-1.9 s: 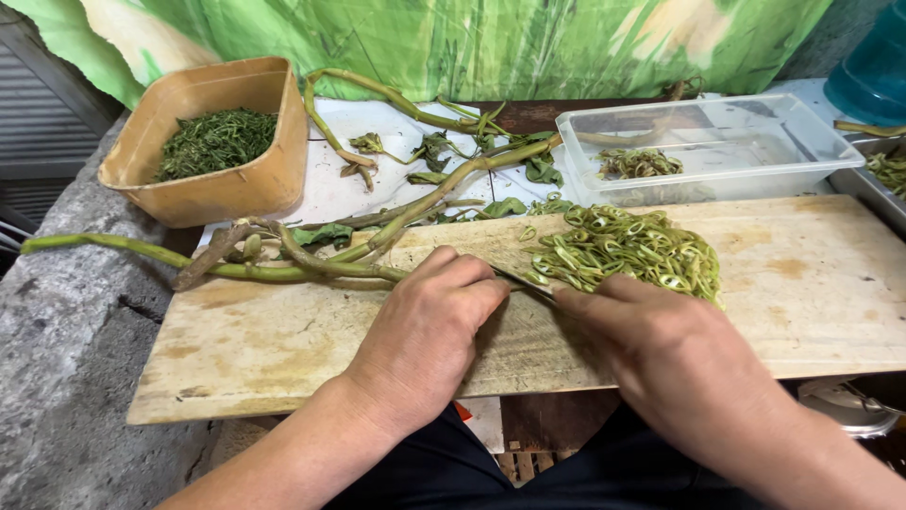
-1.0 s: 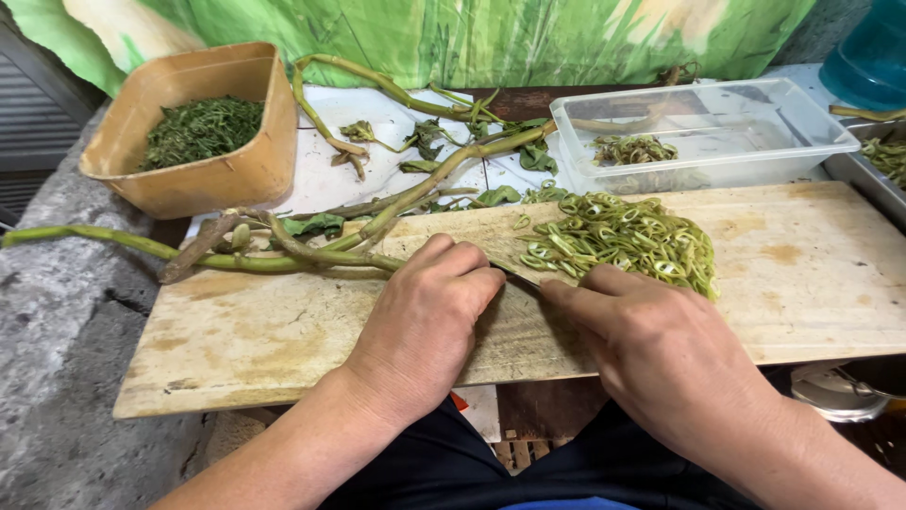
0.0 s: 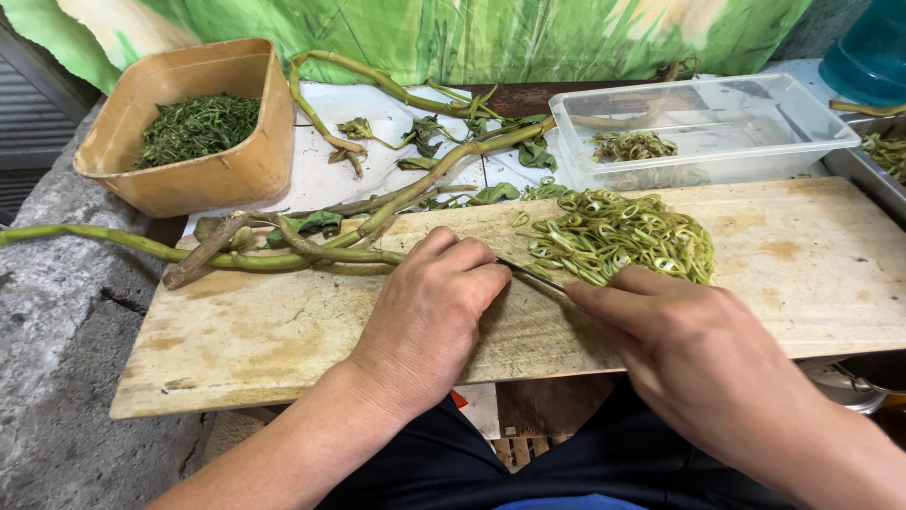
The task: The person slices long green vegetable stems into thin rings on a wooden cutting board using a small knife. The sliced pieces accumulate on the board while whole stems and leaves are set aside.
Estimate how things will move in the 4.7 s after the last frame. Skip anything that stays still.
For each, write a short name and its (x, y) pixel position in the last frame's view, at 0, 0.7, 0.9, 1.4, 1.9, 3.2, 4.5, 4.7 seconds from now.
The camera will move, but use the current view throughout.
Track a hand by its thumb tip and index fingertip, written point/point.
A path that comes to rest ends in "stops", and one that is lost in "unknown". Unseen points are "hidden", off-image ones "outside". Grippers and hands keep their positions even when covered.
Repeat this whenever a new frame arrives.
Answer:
small knife: (549, 283) (561, 294) (559, 294) (562, 277) (552, 295) (521, 281) (531, 282) (552, 276)
left hand: (479, 290)/(501, 279) (473, 298)/(498, 283) (475, 298)/(498, 285) (474, 299)/(494, 293) (470, 302)/(491, 295) (468, 300)/(488, 293) (463, 301)/(485, 280) (460, 299)/(488, 281)
right hand: (598, 323)/(563, 284) (629, 341)/(585, 298) (630, 346)/(579, 291) (616, 315)/(582, 279) (620, 346)/(580, 296) (574, 331)/(536, 286) (578, 317)/(548, 284) (613, 316)/(583, 285)

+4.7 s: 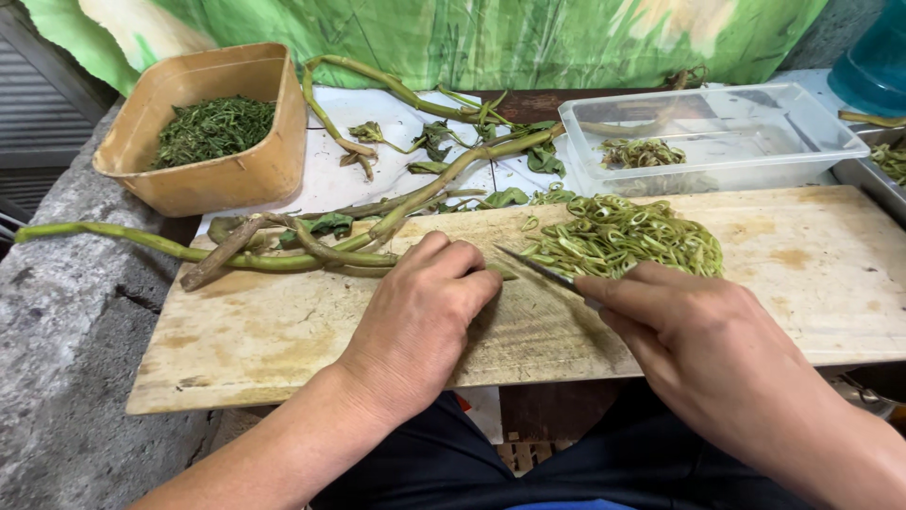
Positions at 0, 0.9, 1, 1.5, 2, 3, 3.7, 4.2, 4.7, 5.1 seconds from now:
small knife: (558, 279) (547, 275) (561, 275) (549, 296) (544, 275) (576, 290) (577, 276) (569, 285) (572, 274) (569, 284)
green stem with thick brown end: (334, 256) (338, 258) (336, 257) (335, 255) (336, 253) (356, 252) stops
left hand: (466, 301)/(494, 283) (467, 300)/(487, 286) (463, 303)/(483, 293) (461, 304)/(483, 295) (458, 294)/(481, 276) (490, 285)/(518, 276) (495, 288)/(510, 287) (488, 292)/(508, 288) stops
right hand: (618, 320)/(588, 288) (584, 308)/(563, 286) (609, 306)/(581, 274) (599, 334)/(573, 303) (578, 300)/(563, 277) (643, 338)/(603, 295) (629, 311)/(601, 281) (620, 326)/(593, 294) (629, 308)/(602, 278) (628, 325)/(599, 291)

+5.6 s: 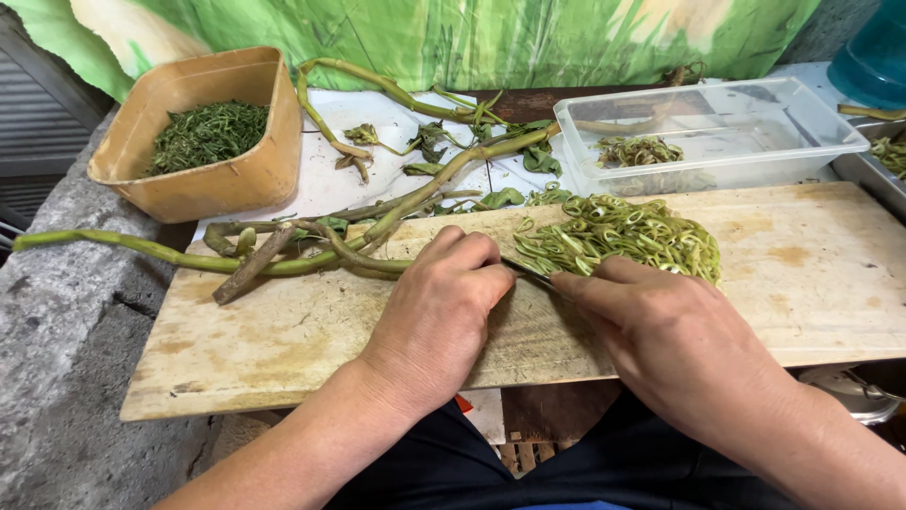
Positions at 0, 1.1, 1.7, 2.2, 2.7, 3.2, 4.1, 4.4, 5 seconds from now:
small knife: (539, 279) (542, 286) (556, 288) (544, 276) (555, 290) (537, 278) (516, 278) (560, 276) (531, 284)
left hand: (487, 290)/(500, 293) (490, 283)/(495, 285) (480, 283)/(492, 288) (488, 278)/(493, 281) (473, 278)/(485, 286) (485, 275)/(487, 285) (481, 279)/(481, 291) stops
right hand: (581, 314)/(555, 281) (585, 319)/(564, 290) (609, 324)/(580, 291) (589, 309)/(565, 280) (607, 323)/(583, 297) (583, 311)/(559, 281) (561, 310)/(529, 279) (610, 307)/(586, 279) (574, 314)/(551, 288)

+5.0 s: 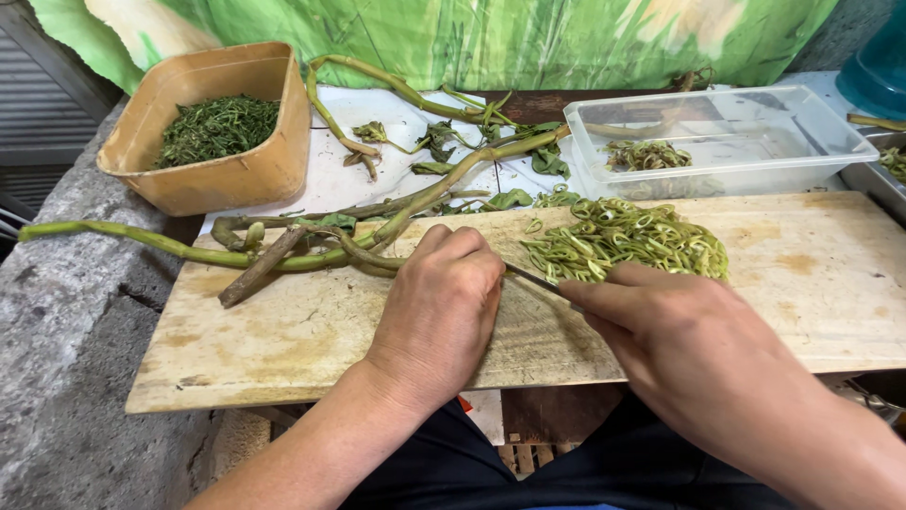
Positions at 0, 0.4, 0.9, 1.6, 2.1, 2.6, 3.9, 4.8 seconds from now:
small knife: (544, 283) (552, 282) (554, 291) (561, 277) (554, 294) (545, 289) (571, 281) (534, 283)
left hand: (493, 274)/(493, 292) (480, 277)/(493, 284) (472, 290)/(487, 291) (465, 286)/(494, 277) (468, 290)/(488, 285) (470, 290)/(489, 283) (476, 282)/(496, 277) (476, 292)/(498, 289)
right hand: (586, 315)/(563, 288) (602, 312)/(578, 283) (606, 329)/(576, 295) (612, 311)/(584, 282) (612, 339)/(587, 304) (593, 324)/(564, 293) (615, 310)/(591, 282) (581, 319)/(549, 274)

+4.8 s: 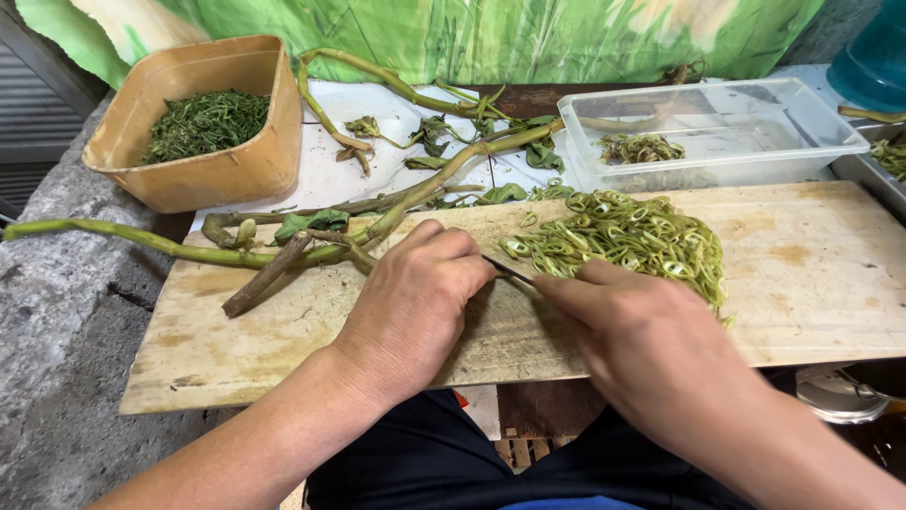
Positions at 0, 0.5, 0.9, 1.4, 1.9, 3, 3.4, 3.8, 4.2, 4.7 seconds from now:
small knife: (520, 276) (560, 275) (546, 289) (550, 274) (552, 295) (549, 293) (522, 278) (565, 275) (549, 290) (533, 277)
right hand: (567, 311)/(534, 267) (613, 306)/(584, 279) (596, 329)/(568, 294) (587, 306)/(567, 275) (610, 341)/(579, 305) (608, 337)/(577, 304) (580, 331)/(539, 292) (614, 304)/(585, 275) (600, 331)/(572, 298) (583, 312)/(554, 279)

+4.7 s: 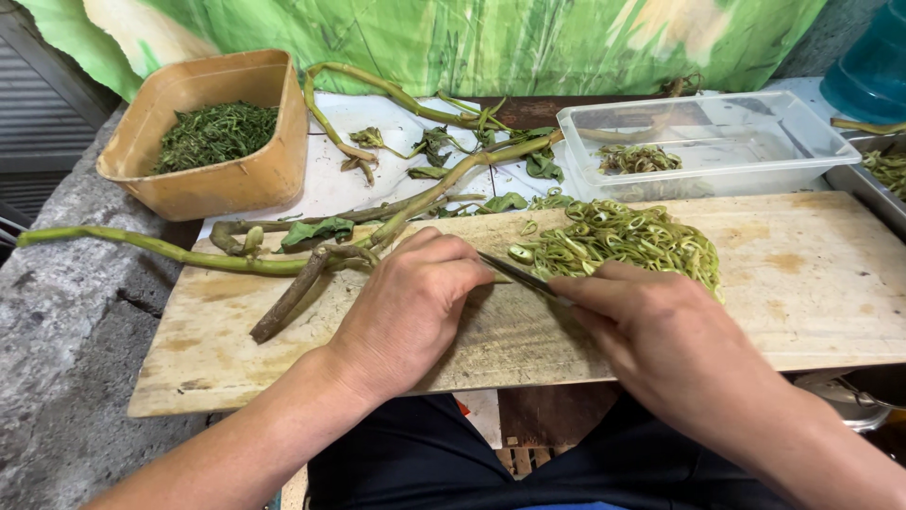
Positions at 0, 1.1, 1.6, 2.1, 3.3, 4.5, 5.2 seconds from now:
green stem with thick brown end: (365, 254) (365, 253) (358, 271) (357, 271) (354, 268) (349, 272) (346, 274)
left hand: (470, 288)/(488, 282) (470, 289)/(488, 279) (466, 287)/(482, 282) (465, 293)/(485, 279) (464, 289)/(482, 278) (461, 294)/(474, 284) (452, 294)/(468, 286)
right hand: (584, 316)/(555, 284) (590, 321)/(566, 292) (592, 329)/(572, 298) (572, 322)/(540, 285) (593, 320)/(565, 293) (585, 315)/(557, 287) (574, 328)/(554, 300)

